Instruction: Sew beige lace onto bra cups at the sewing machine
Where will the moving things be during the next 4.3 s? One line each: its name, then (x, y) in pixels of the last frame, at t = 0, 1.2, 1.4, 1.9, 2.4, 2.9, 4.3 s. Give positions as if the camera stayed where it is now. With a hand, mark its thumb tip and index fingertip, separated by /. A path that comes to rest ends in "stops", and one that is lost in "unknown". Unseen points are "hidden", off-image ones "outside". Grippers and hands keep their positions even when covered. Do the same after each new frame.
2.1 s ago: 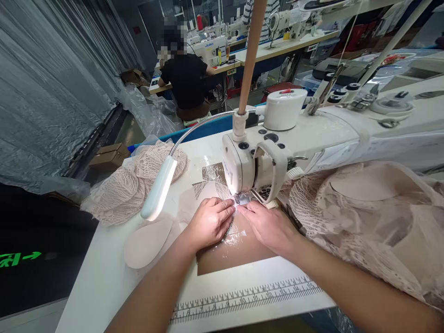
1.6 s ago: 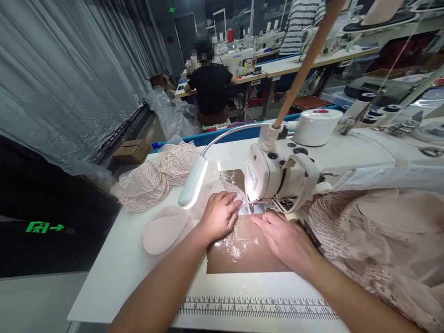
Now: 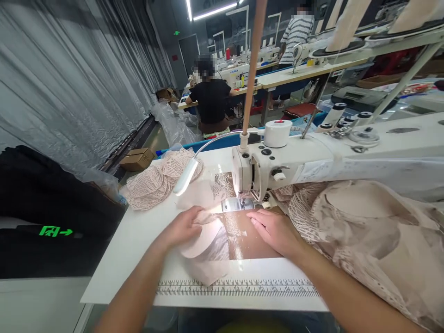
beige bra cup with lace: (205, 242) (236, 244) (239, 246) (238, 244) (232, 237) (232, 237) (226, 232)
left hand: (205, 227)/(211, 214) (229, 206)/(233, 205) (242, 223)/(247, 218) (241, 226)/(243, 208) (236, 221)/(241, 210) (242, 228)/(243, 219) (234, 221)/(247, 214)
right hand: (257, 218)/(247, 217) (250, 223)/(249, 224) (251, 224)/(248, 221) (250, 221)/(246, 212) (252, 219)/(247, 213) (257, 220)/(252, 225) (255, 218)/(245, 216)

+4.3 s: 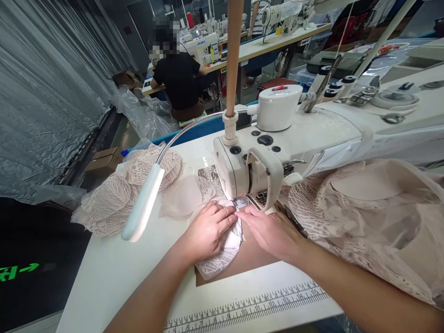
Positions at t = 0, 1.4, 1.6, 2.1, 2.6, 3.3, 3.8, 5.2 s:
beige bra cup with lace: (221, 242) (218, 231) (217, 228) (215, 223) (215, 223) (216, 221) (216, 222) (212, 212)
left hand: (227, 228)/(241, 216) (228, 227)/(232, 208) (231, 235)/(235, 214) (229, 226)/(237, 215) (224, 226)/(233, 220) (230, 225)/(228, 226) (227, 227)/(231, 226) (230, 234)/(236, 220)

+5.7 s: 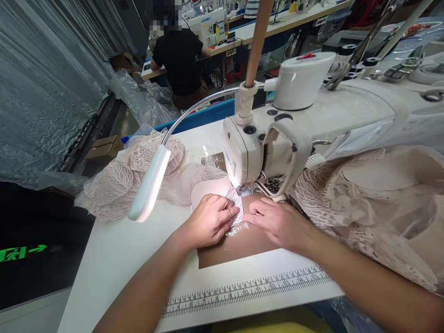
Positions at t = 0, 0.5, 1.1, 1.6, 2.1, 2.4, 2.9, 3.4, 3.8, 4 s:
left hand: (232, 220)/(240, 210) (231, 225)/(246, 222) (235, 222)/(240, 217) (236, 219)/(233, 221) (236, 216)/(232, 220) (236, 216)/(233, 221) (236, 215)/(229, 224) (236, 216)/(228, 225) (233, 216)/(233, 219) (232, 214)/(239, 209)
right hand: (261, 217)/(243, 218) (259, 218)/(245, 220) (247, 215)/(244, 219) (247, 214)/(245, 220) (248, 213)/(245, 219) (248, 213)/(242, 216) (250, 212)/(242, 213) (248, 215)/(246, 222) (251, 221)/(249, 226) (255, 224)/(249, 227)

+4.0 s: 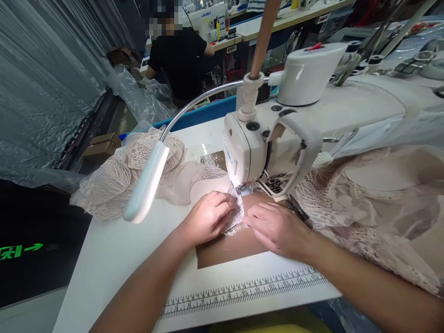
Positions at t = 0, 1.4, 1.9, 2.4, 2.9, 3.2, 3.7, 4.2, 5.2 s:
beige bra cup with lace: (213, 192) (207, 184) (206, 186) (214, 208) (215, 206) (215, 207) (214, 202) (212, 203) (212, 199)
left hand: (231, 213)/(239, 208) (225, 204)/(237, 194) (230, 206)/(232, 191) (242, 222)/(242, 207) (241, 219)/(242, 200) (244, 222)/(241, 200) (232, 216)/(222, 225) (234, 208)/(216, 223) (238, 219)/(241, 201)
right hand: (255, 224)/(248, 227) (257, 205)/(242, 200) (257, 204)/(242, 199) (256, 208)/(241, 203) (253, 207)/(241, 203) (254, 206)/(241, 201) (258, 212)/(241, 205) (246, 207)/(249, 216) (253, 215)/(252, 220)

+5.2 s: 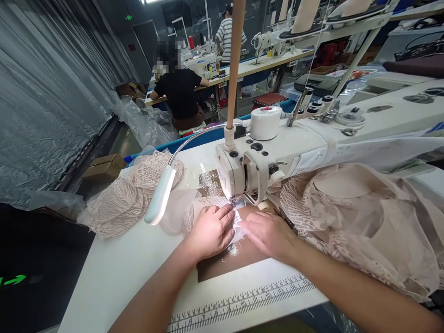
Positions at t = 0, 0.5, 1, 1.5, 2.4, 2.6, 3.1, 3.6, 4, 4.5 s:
beige bra cup with lace: (210, 213) (208, 209) (203, 204) (200, 198) (229, 252) (239, 264) (232, 279) (232, 289) (236, 285) (239, 282)
metal thread snips: (286, 220) (286, 220) (286, 220) (286, 220) (270, 227) (270, 221) (264, 234) (249, 241) (244, 242) (251, 235)
left hand: (234, 230)/(236, 213) (225, 227)/(236, 214) (224, 223)/(235, 215) (218, 217)/(229, 206) (245, 285)/(255, 288) (250, 292)/(257, 268) (233, 240)/(231, 238) (238, 251)/(244, 245) unknown
right hand: (246, 226)/(246, 231) (246, 226)/(239, 223) (244, 224)/(240, 223) (244, 223)/(236, 219) (290, 239)/(269, 224) (288, 228)/(270, 216) (265, 238)/(249, 225) (242, 243)/(236, 239) (239, 241)/(236, 243) (242, 238)/(246, 244)

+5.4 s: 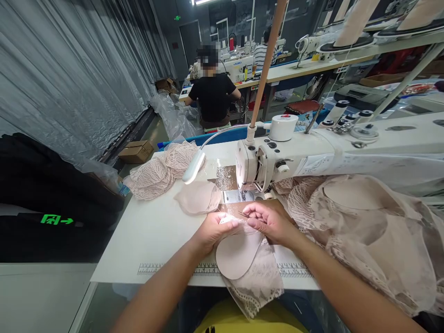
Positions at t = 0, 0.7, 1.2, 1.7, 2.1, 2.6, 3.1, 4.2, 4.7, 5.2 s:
beige bra cup with lace: (198, 197) (198, 197) (198, 197) (207, 202) (217, 238) (220, 245) (220, 245) (214, 241) (217, 241) (218, 244)
beige bra cup with lace: (240, 253) (241, 254) (243, 258) (246, 259) (262, 259) stops
metal thread snips: (250, 216) (245, 221) (250, 218) (239, 251) (248, 214) (244, 214) (244, 215) (240, 211) (237, 209) (234, 214)
left hand: (240, 223)/(238, 226) (243, 227)/(232, 237) (245, 227)/(243, 235) (215, 204)/(216, 191) (227, 211)/(222, 213) (233, 217)/(229, 217) (234, 219)/(232, 225) (221, 217)/(219, 219) (230, 216)/(230, 219) (232, 219)/(224, 225)
right hand: (247, 219)/(243, 215) (242, 224)/(237, 225) (243, 218)/(242, 222) (248, 247)/(246, 251) (239, 219)/(238, 213) (235, 215)/(232, 218) (238, 218)/(233, 215) (231, 215)/(233, 218) (237, 209)/(230, 206) (233, 216)/(231, 218)

